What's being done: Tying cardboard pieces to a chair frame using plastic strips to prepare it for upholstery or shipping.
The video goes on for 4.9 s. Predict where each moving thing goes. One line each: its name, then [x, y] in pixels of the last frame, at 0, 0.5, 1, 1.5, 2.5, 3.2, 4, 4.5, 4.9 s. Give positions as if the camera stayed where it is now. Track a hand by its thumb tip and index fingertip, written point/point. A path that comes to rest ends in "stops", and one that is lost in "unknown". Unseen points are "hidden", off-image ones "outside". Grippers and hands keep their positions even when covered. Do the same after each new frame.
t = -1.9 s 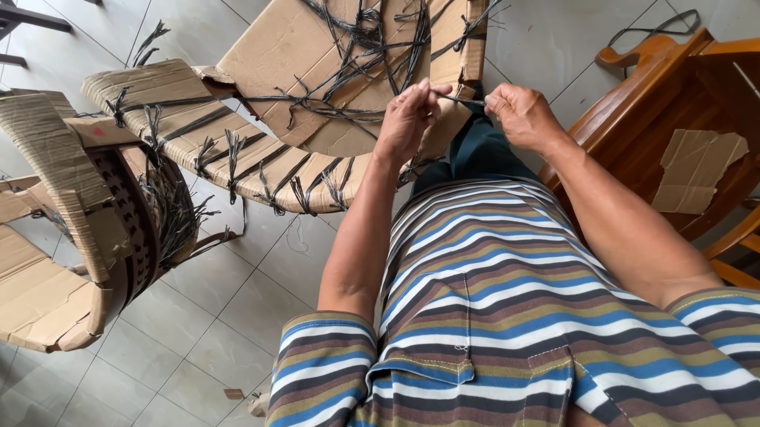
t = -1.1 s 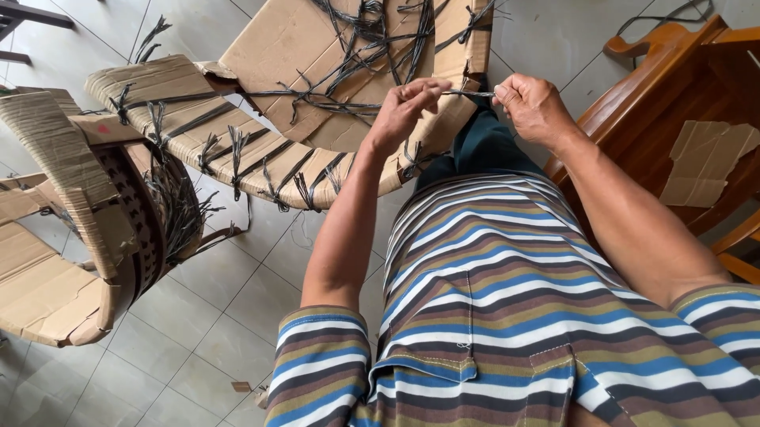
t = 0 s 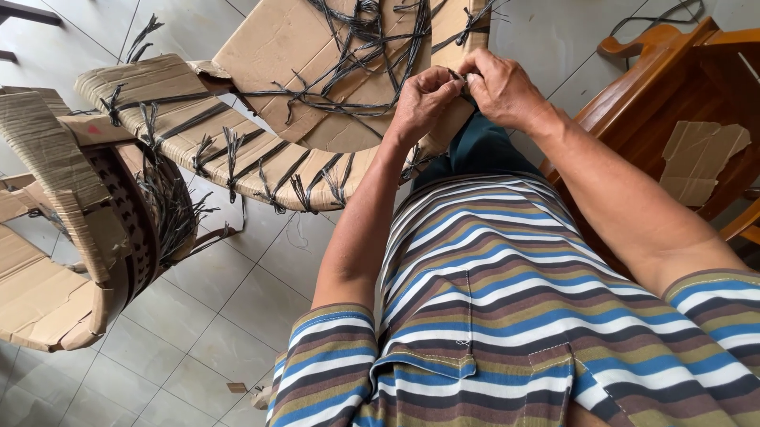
left hand: [462, 81]/[449, 97] [457, 76]/[454, 87] [452, 73]/[452, 83] [433, 69]/[433, 62] [458, 88]/[432, 70] [449, 93]/[430, 73] [444, 100]/[440, 84] [446, 99]/[434, 82] [362, 137]/[359, 144]
right hand: [470, 77]/[463, 71] [463, 86]/[470, 86] [466, 87]/[468, 87] [459, 88]/[460, 86] [469, 86]/[467, 89] [465, 88]/[469, 89] [489, 63]/[483, 72] [502, 63]/[500, 56] [474, 13]/outside

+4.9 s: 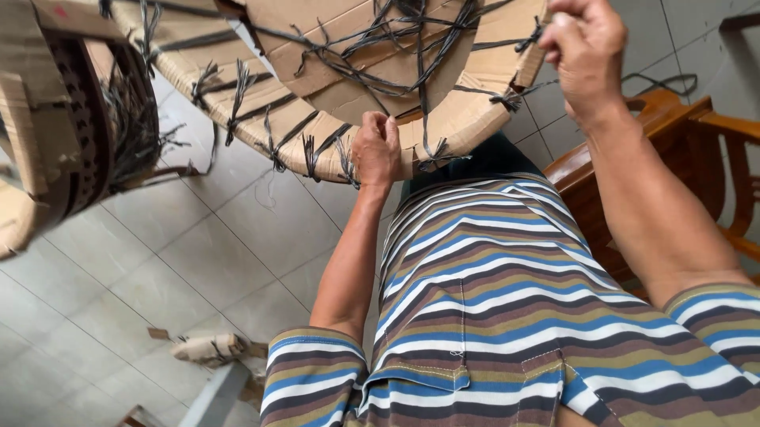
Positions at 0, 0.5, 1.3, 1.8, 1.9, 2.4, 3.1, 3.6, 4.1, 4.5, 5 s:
black plastic strip: hidden [370, 73] [359, 74] [338, 37] [340, 37] [390, 47] [376, 69] [421, 65] [428, 75] [477, 54] [556, 134]
left hand: [390, 119]/[385, 125] [386, 122]/[384, 127] [382, 128]/[377, 128] [388, 121]/[367, 108] [379, 119]/[363, 106] [389, 110]/[403, 130] [351, 55]/[365, 49] [345, 61]/[360, 61] [330, 72]/[347, 73] [289, 80]/[310, 82] [456, 98]/[451, 67]
right hand: [553, 32]/[551, 14] [409, 55]/[410, 60] [371, 71]/[367, 78] [348, 15]/[323, 14] [351, 19]/[326, 16] outside [394, 83]/[383, 68] [486, 70]/[472, 60] [526, 78]/[523, 91] [658, 8]/[658, 43] [624, 33]/[591, 69]

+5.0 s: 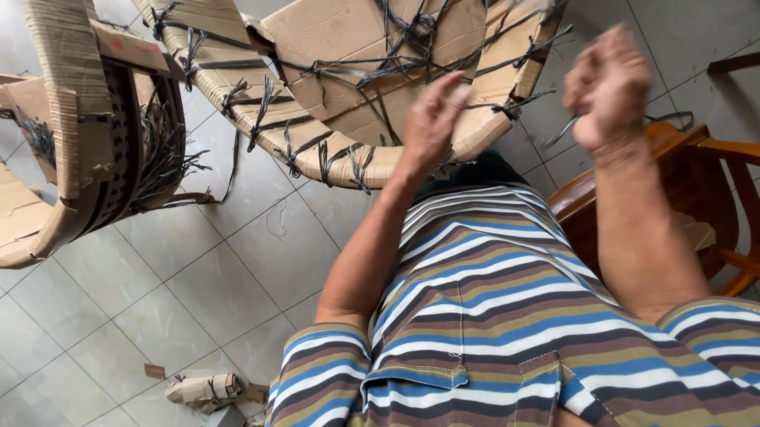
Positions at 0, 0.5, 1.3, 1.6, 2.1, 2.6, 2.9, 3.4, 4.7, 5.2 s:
black plastic strip: [563, 130] [507, 106] [486, 78] [494, 97] [634, 126] [561, 92] [525, 76] [476, 53] [552, 6] [544, 7]
left hand: [469, 94]/[463, 72] [409, 84]/[409, 95] [469, 59]/[475, 64] [437, 64]/[443, 68] [430, 75]/[434, 81] [478, 48]/[479, 65] [485, 51]/[486, 72] [460, 37]/[469, 43] [554, 13]/[558, 22] outside/[528, 26]
right hand: [617, 30]/[590, 64] [609, 126]/[606, 146] [509, 98]/[502, 87] [547, 106]/[540, 110] [668, 82]/[666, 81] [547, 83]/[535, 75] [545, 75]/[533, 73] [550, 78]/[540, 84] outside [552, 13]/outside

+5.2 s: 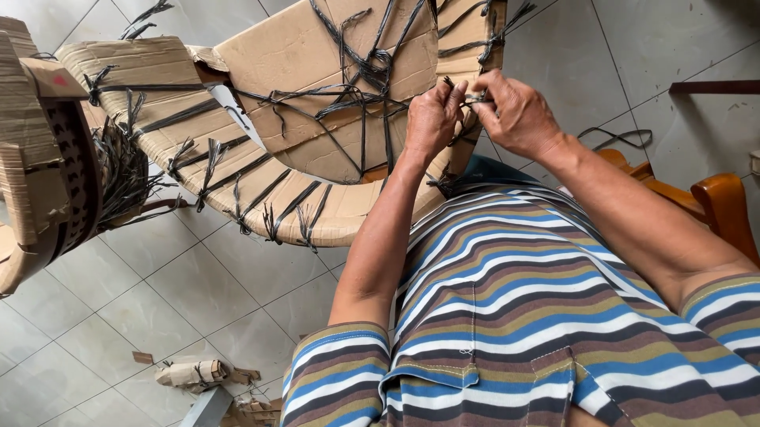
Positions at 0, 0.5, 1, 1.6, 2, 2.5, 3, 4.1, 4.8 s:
black plastic strip: [470, 98] [457, 100] [462, 110] [481, 117] [473, 106] [466, 104] stops
left hand: [465, 84]/[457, 112] [443, 77]/[443, 71] [460, 122]/[453, 127] [457, 103]/[468, 111] [479, 112]/[478, 118] [466, 101]/[460, 111] [464, 99]/[461, 113] stops
right hand: [478, 104]/[477, 87] [462, 107]/[464, 112] [471, 110]/[471, 114] [513, 108]/[513, 116] [470, 94]/[479, 97] [486, 100]/[477, 101] [469, 103]/[474, 108] [470, 115]/[470, 93] [474, 100]/[477, 99]

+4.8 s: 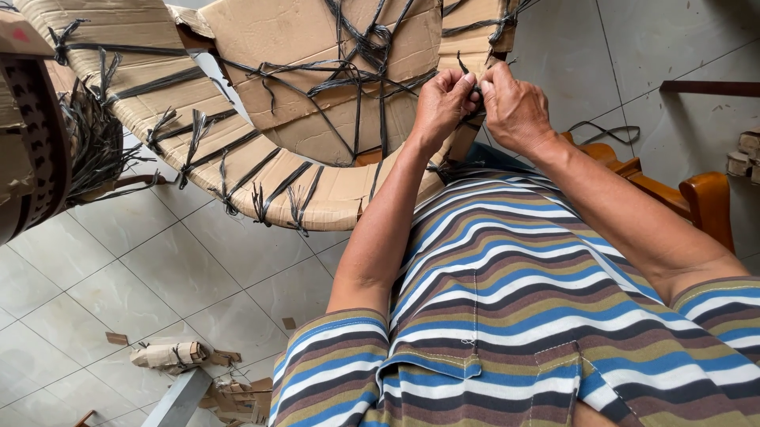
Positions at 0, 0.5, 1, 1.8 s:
left hand: [474, 75]/[469, 90] [476, 91]/[460, 73] [468, 96]/[456, 76] [477, 93]/[471, 99]

